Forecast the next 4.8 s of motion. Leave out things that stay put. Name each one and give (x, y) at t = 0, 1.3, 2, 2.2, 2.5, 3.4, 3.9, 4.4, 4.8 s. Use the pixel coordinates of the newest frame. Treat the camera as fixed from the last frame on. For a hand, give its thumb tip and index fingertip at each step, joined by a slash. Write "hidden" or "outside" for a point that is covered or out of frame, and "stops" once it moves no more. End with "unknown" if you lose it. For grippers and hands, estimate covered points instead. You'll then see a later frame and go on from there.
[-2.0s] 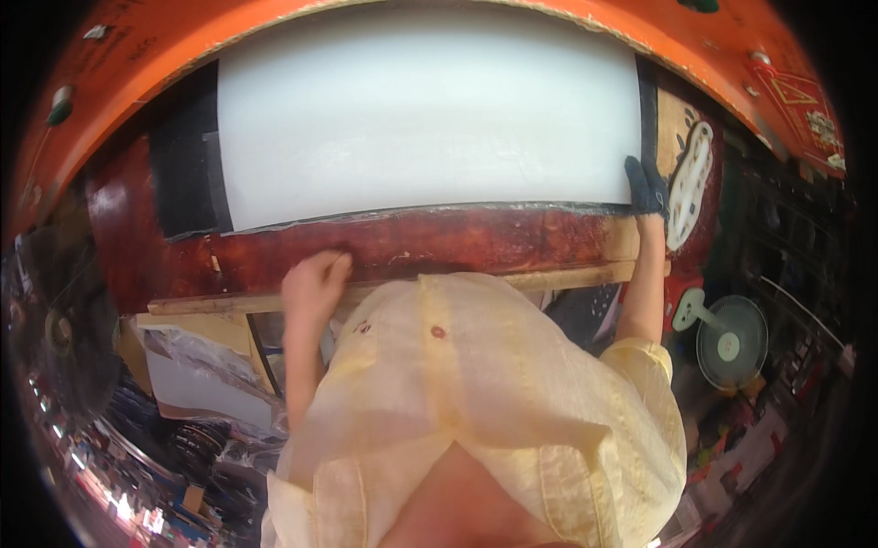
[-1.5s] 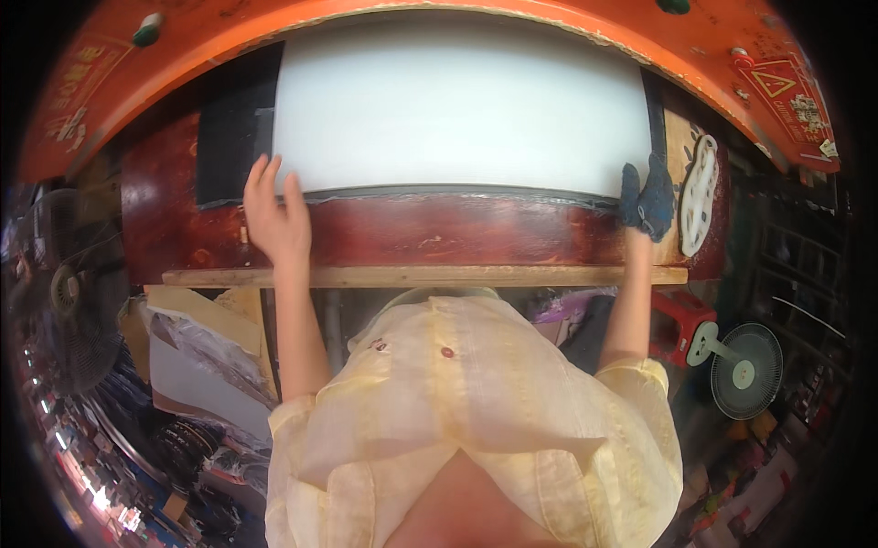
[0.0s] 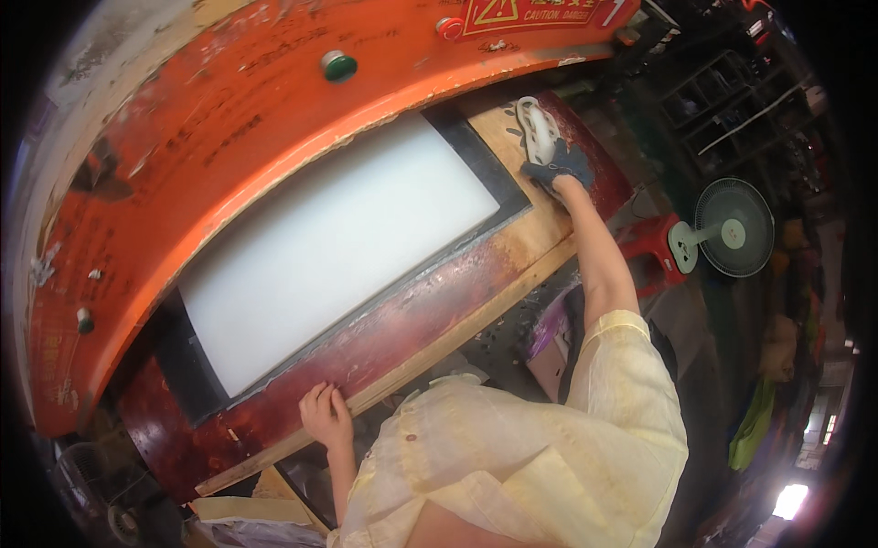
shoe-shaped cutting die: (538, 137) (486, 287) (300, 253) (276, 233) (292, 244) (292, 244) (292, 244) (292, 244) hidden
red sliding table with wooden rail: (398, 329) (398, 329) (398, 329) (398, 329) (399, 322) (377, 316) (364, 308) (374, 295) (537, 227)
left hand: (335, 392)/(332, 387) (335, 388)/(333, 384) (351, 383)/(349, 383) (350, 383)/(349, 381) (350, 385)/(349, 382) (337, 376)/(336, 377) (332, 373)/(332, 374) (308, 369)/(304, 368) (512, 237)/(506, 228)
right hand: (525, 169)/(555, 146) (507, 274)/(464, 250) (311, 285)/(317, 231) (279, 261)/(292, 216) (459, 210)/(468, 209) (462, 11)/(462, 22) (570, 307)/(566, 309) (654, 228)/(649, 230) (574, 174)/(565, 170)

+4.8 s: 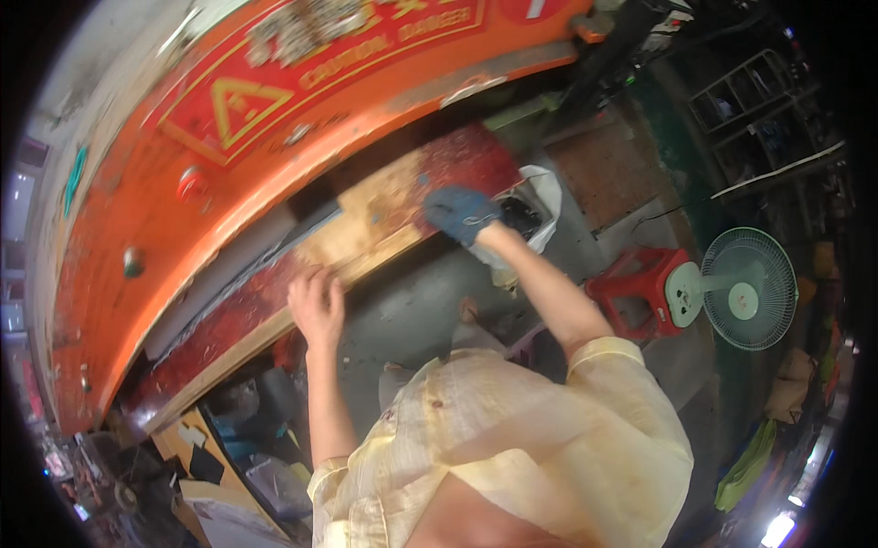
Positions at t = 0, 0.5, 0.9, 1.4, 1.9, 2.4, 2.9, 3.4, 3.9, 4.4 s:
red sliding table with wooden rail: (254, 304) (275, 231) stops
left hand: (329, 285)/(324, 275) (369, 257)/(369, 238) (368, 250)/(368, 234) (362, 251)/(364, 233) unknown
right hand: (436, 211)/(435, 204) (635, 86)/(641, 86) (619, 72)/(624, 74) (634, 86)/(626, 96) (643, 106)/(643, 123) (664, 77)/(663, 91) (615, 67)/(623, 87) (523, 191)/(517, 188) (601, 132)/(604, 132) (575, 122)/(569, 116)

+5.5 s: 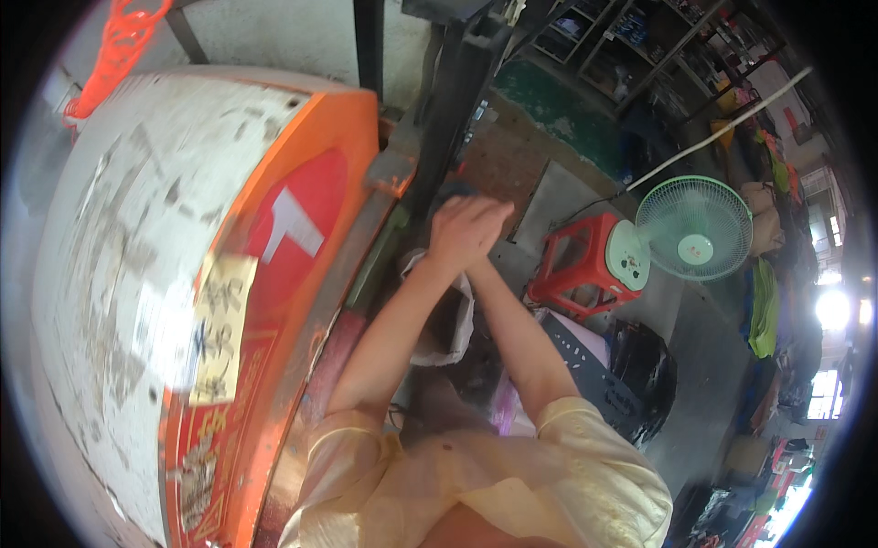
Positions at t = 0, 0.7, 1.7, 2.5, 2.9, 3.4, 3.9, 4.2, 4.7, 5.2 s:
shoe-shaped cutting die: hidden hidden hidden hidden hidden (200, 504) (191, 501) (181, 502) (215, 503) (273, 465)
red sliding table with wooden rail: (268, 519) (268, 519) (268, 519) (241, 522) (250, 508) (292, 487) (322, 492) (334, 487) stops
left hand: (500, 219)/(509, 204) (526, 206)/(534, 196) (408, 459)/(408, 451) outside outside outside outside outside outside outside
right hand: (433, 223)/(442, 211) (470, 204)/(473, 205) (500, 326)/(501, 320) (289, 537)/(270, 527) (295, 538)/(278, 526) outside/(289, 534) (208, 525)/(182, 489) (209, 534)/(187, 497) (221, 528)/(216, 505) (276, 480)/(266, 460)

